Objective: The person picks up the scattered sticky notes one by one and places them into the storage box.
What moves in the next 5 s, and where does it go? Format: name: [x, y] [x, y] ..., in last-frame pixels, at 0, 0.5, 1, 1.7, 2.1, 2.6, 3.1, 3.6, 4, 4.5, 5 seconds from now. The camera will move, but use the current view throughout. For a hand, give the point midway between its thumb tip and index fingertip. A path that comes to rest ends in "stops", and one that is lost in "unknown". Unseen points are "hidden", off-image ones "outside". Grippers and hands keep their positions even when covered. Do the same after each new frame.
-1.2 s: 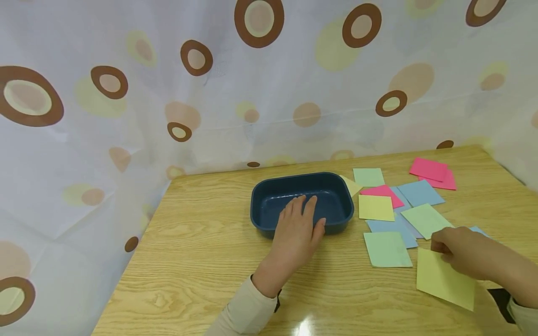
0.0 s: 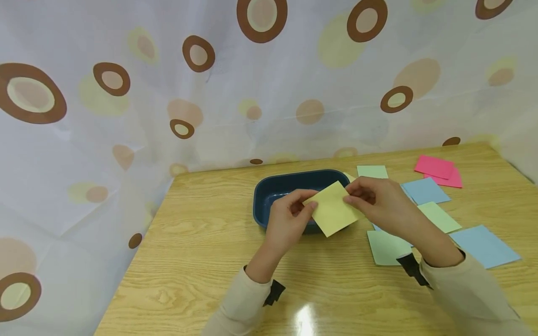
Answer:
dark blue storage box: [304, 201] [304, 201] [304, 201] [303, 201] [306, 203] [310, 209] stops
yellow sticky note: [333, 208] [311, 197] [293, 190] [281, 202] [282, 209] [283, 215] [284, 218] [281, 220] [282, 219] [282, 220] [285, 225]
left hand: [323, 198] [303, 185] [278, 180] [263, 190] [264, 193] [267, 196] [268, 197] stops
right hand: [346, 198] [327, 188] [310, 184] [293, 192] [292, 196] [296, 202] [296, 205] [293, 207] [289, 207] [288, 211] [311, 179]

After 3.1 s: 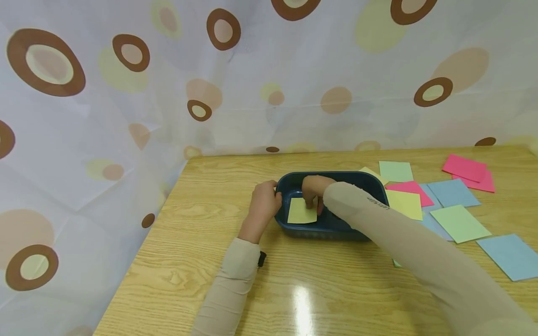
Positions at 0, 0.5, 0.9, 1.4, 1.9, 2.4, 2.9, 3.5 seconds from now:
dark blue storage box: [332, 204] [332, 205] [333, 205] [334, 205] [335, 207] [337, 214] [336, 215] hidden
right hand: [314, 198] [310, 200] [306, 200] [305, 205] [335, 173] [411, 198] [412, 203] unknown

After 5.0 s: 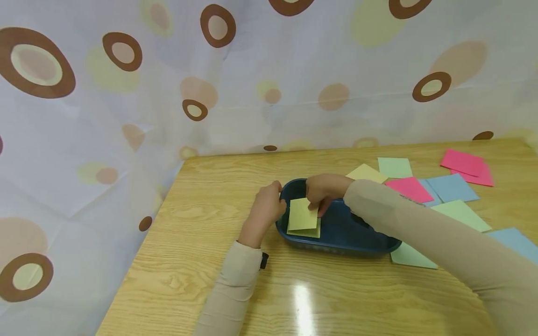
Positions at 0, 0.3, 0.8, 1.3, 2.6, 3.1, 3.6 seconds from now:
right hand: [312, 206] [313, 206] [312, 204] [315, 207] [307, 219] [323, 176] unknown

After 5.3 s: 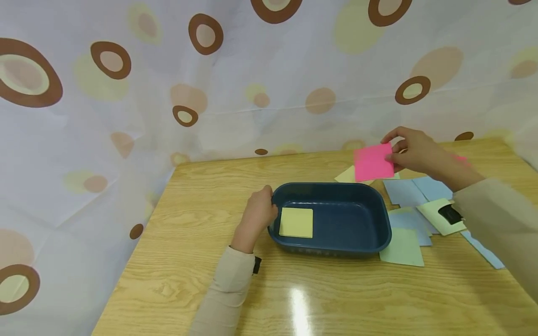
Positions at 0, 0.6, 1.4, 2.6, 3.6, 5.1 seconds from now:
pink sticky note: hidden [303, 209] [293, 219] stops

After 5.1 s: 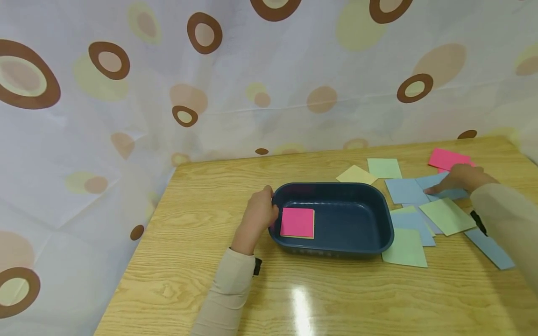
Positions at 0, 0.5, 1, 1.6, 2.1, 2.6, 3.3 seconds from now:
blue sticky note: hidden hidden [430, 178] [393, 158] [303, 206] [292, 217] [293, 221]

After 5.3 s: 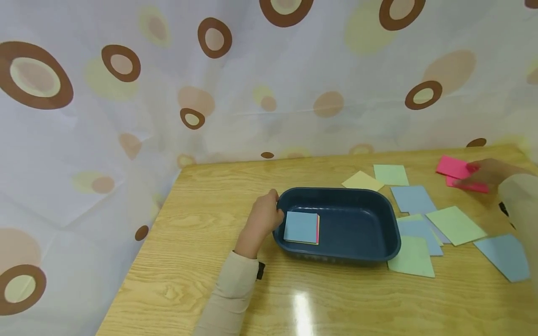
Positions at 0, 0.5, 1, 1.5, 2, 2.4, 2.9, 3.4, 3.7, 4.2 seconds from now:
pink sticky note: hidden hidden [458, 168] [384, 156] [313, 210] [300, 223] [299, 227] stops

